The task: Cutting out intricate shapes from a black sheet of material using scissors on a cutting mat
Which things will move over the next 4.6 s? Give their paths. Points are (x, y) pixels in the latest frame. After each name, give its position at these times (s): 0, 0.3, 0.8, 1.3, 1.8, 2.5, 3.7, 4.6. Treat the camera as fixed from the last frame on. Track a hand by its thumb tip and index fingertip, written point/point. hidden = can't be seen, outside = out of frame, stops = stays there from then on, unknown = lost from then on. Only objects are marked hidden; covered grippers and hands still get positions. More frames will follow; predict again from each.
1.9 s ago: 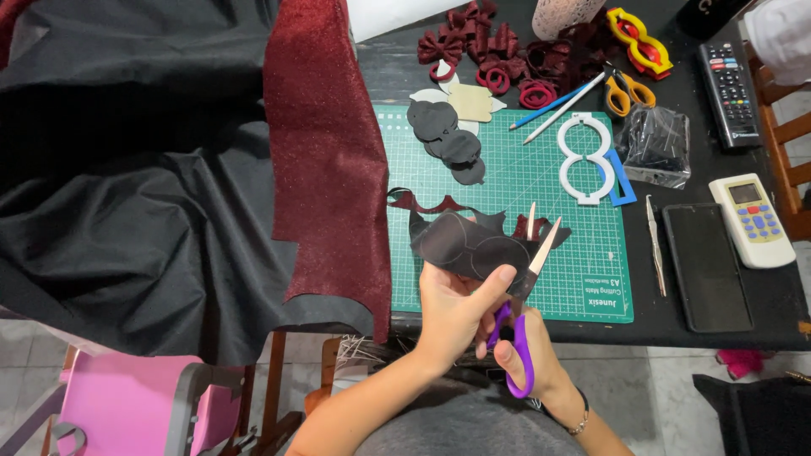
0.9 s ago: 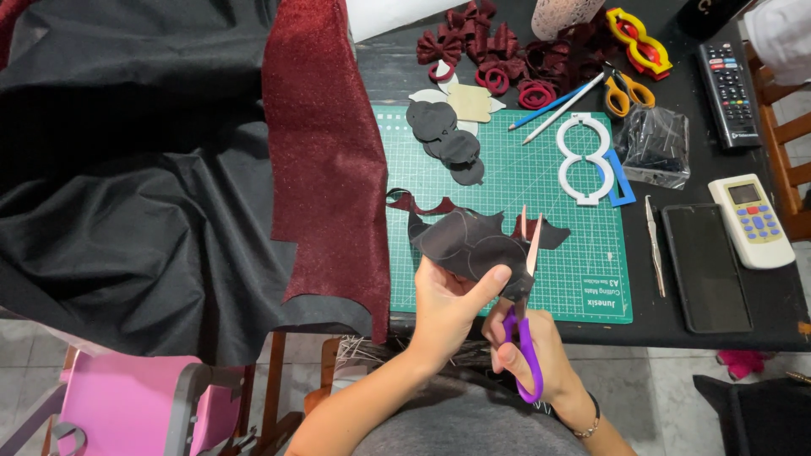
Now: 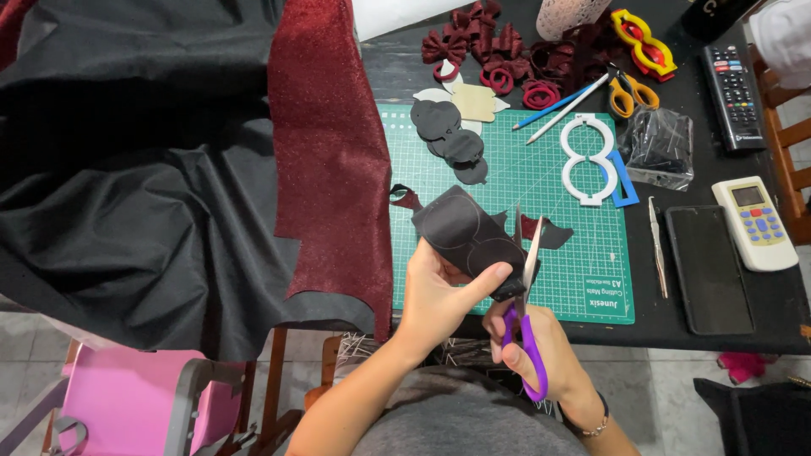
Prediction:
purple-handled scissors: (521, 307) (521, 308) (522, 315) (525, 322) (522, 314) (525, 321) stops
black fabric strip with traced outlines: (469, 237) (468, 236) (468, 234) (474, 234) (477, 234) (480, 239) (487, 242) (498, 249)
left hand: (504, 269)/(477, 236) (503, 270)/(476, 234) (497, 273)/(470, 230) (494, 273)/(473, 219) (497, 273)/(477, 212) (494, 277)/(481, 219) (492, 284)/(486, 216) (490, 298)/(492, 222)
right hand: (509, 351)/(502, 342) (508, 352)/(509, 346) (509, 358)/(514, 357) (509, 364)/(520, 366) (512, 364)/(514, 350) (515, 368)/(521, 365) (516, 374)/(520, 362) (526, 380)/(525, 362)

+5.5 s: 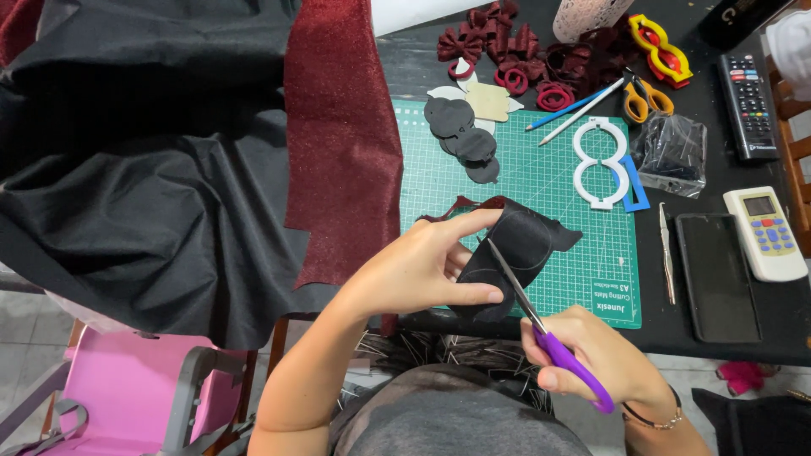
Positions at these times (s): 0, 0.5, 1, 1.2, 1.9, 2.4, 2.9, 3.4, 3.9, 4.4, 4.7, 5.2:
purple-handled scissors: (539, 327) (539, 325) (544, 327) (544, 327) (543, 316) (532, 317) (530, 317) (528, 315) (528, 315) (534, 308) stops
black fabric strip with traced outlines: (514, 252) (520, 257) (523, 259) (523, 259) (523, 254) (510, 249) (509, 247) (509, 245) (511, 250) (495, 240) (498, 250) (497, 253)
left hand: (498, 298)/(513, 228) (501, 305)/(522, 230) (503, 309)/(525, 232) (503, 310)/(525, 233) (500, 270)/(518, 221) (512, 283)/(497, 245) (509, 272)/(498, 232) (510, 272)/(501, 230) (514, 267)/(509, 235) (522, 264)/(489, 232) (525, 263)/(496, 199) (523, 268)/(494, 198)
right hand: (541, 378)/(551, 368) (548, 380)/(553, 363) (545, 382)/(562, 363) (543, 383)/(564, 365) (540, 366)/(555, 361) (532, 366)/(526, 363) (522, 368)/(516, 359) (514, 359)/(528, 357) (515, 360)/(525, 359) (522, 354)/(513, 343) stops

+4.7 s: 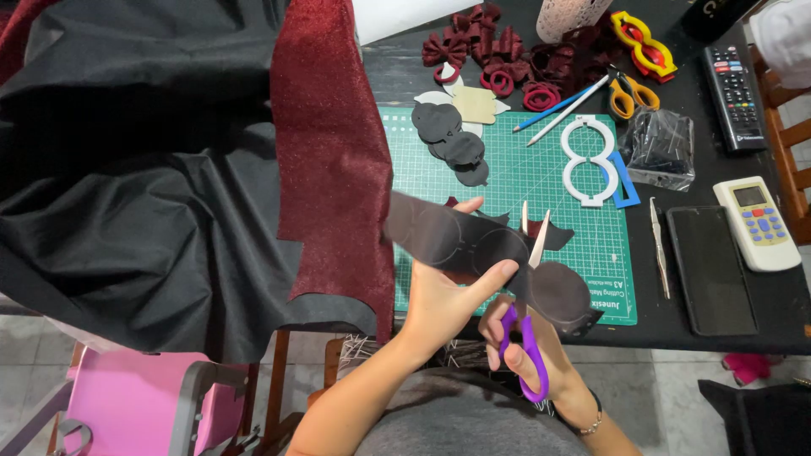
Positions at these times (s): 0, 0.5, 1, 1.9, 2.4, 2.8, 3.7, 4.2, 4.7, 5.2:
black fabric strip with traced outlines: (484, 252) (482, 255) (482, 253) (474, 248) (474, 248) (473, 245) (477, 245) (485, 243) (484, 239) (490, 231)
left hand: (511, 264)/(481, 202) (509, 269)/(478, 201) (506, 269)/(478, 201) (505, 266)/(478, 191) (500, 267)/(474, 190) (502, 276)/(480, 188) (493, 276)/(485, 202) (495, 268)/(479, 203) (493, 266)/(480, 216) (489, 259)/(477, 189)
right hand: (508, 353)/(501, 343) (513, 354)/(501, 343) (510, 354)/(508, 349) (514, 356)/(509, 347) (512, 354)/(514, 363) (516, 356)/(515, 357) (512, 363)/(520, 368) (516, 359)/(518, 369) (515, 358)/(527, 367) (510, 360)/(524, 363)

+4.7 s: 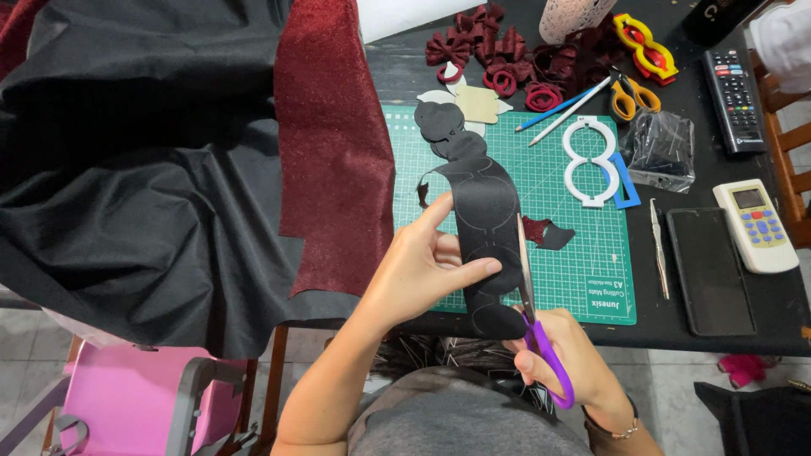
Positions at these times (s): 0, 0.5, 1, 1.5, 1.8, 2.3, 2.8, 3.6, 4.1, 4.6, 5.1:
purple-handled scissors: (530, 315) (529, 317) (529, 316) (529, 316) (532, 320) (534, 318) (536, 319) (547, 329) (547, 329) (533, 315) (531, 314)
black fabric strip with traced outlines: (488, 237) (494, 229) (505, 233) (504, 236) (506, 239) (512, 248) (516, 252) (519, 260) (520, 259) (511, 240) (514, 241)
left hand: (497, 264)/(484, 215) (493, 258)/(481, 188) (498, 270)/(496, 192) (493, 271)/(491, 195) (492, 274)/(493, 199) (496, 283)/(505, 206) (496, 285)/(512, 210) (497, 300)/(520, 221) (500, 288)/(521, 218) (512, 279)/(510, 225) (512, 280)/(513, 219)
right hand: (518, 356)/(529, 366) (513, 358)/(526, 361) (523, 367)/(526, 353) (523, 366)/(532, 356) (523, 366)/(540, 363) (536, 372)/(541, 358) (536, 371)/(549, 360) (543, 383)/(569, 366) (544, 381)/(569, 369) (520, 364)/(518, 365) (510, 358)/(511, 363)

